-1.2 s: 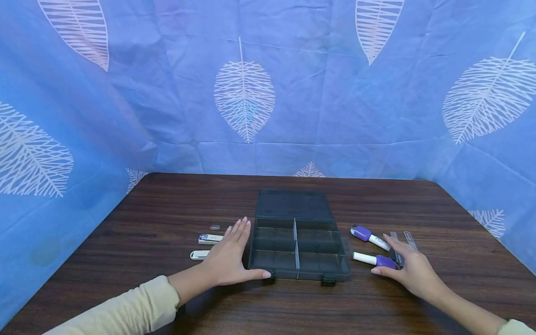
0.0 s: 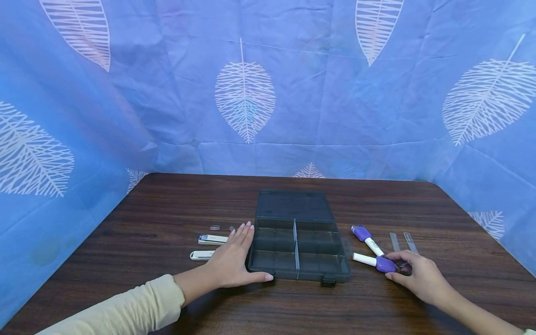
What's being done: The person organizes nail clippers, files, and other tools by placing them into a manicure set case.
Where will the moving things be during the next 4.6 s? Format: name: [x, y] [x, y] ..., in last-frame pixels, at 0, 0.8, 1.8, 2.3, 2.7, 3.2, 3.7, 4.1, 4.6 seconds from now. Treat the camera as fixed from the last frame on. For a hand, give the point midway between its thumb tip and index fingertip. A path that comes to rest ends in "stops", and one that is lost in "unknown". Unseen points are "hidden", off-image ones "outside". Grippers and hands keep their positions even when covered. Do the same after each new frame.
purple nail polish bottle with white cap: [377, 262] [374, 254] [342, 228] [325, 226] [316, 231] stops
right hand: [392, 268] [391, 261] [358, 232] [340, 230] [330, 232] [331, 237] [338, 225] [363, 227] [379, 242]

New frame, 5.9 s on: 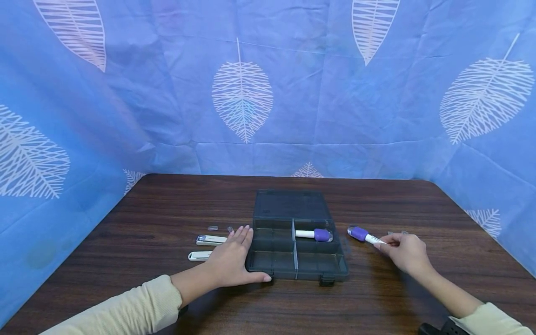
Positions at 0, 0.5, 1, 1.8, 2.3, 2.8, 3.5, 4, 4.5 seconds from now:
purple nail polish bottle with white cap: [366, 236] [365, 229] [345, 227] [314, 236] [311, 239] [312, 240] stops
clear glass nail file: [391, 234] [391, 234] [391, 234] [391, 234] [391, 234] [391, 234] hidden hidden [396, 245]
right hand: [386, 244] [386, 235] [365, 230] [332, 234] [328, 239] [329, 241] [350, 219] [386, 231] [402, 250]

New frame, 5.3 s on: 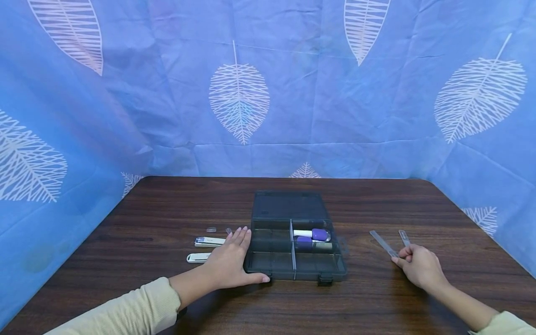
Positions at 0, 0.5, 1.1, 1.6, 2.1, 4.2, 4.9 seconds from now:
clear glass nail file: [384, 245] [382, 247] [380, 246] [367, 234] [349, 232] [316, 240] [316, 257]
right hand: [403, 259] [407, 259] [403, 256] [391, 243] [372, 240] [332, 249] [378, 236]

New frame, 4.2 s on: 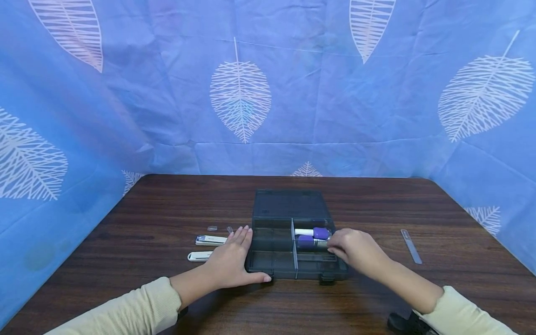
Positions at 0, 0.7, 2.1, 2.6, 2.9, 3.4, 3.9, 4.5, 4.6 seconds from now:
clear glass nail file: [318, 241] [317, 258] stops
clear glass nail file: [411, 247] hidden [412, 246] [403, 245] [402, 242] [400, 237] [384, 232] [372, 229] [368, 229]
right hand: [335, 251] [381, 238] [422, 258] [423, 259] unknown

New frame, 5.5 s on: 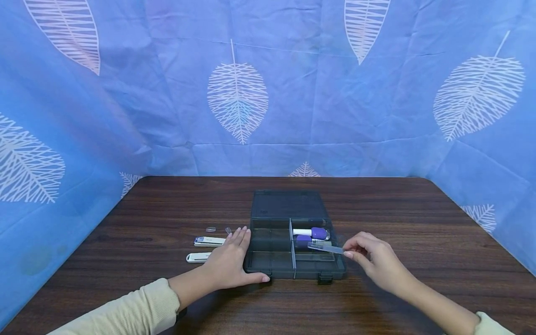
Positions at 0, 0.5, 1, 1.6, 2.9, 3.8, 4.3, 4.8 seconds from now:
clear glass nail file: [327, 248] [315, 263] stops
right hand: [350, 253] [336, 262] [335, 269] [331, 261] [336, 255] [336, 254] unknown

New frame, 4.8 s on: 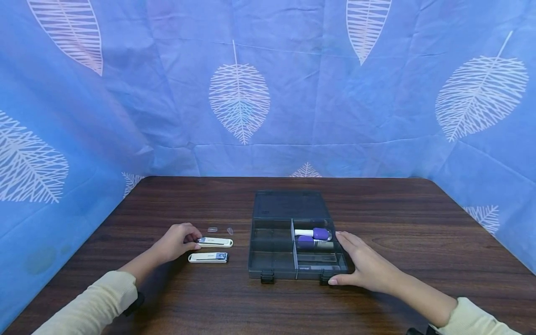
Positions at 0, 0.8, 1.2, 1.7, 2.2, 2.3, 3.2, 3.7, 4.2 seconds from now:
cream and silver nail clipper: [215, 242] [214, 241] [219, 238] [232, 234] [250, 239] [254, 240] [276, 255] [274, 259] [273, 259]
left hand: [207, 244] [206, 242] [209, 238] [223, 236] [240, 241] [243, 242] [268, 254] [261, 261] [268, 253]

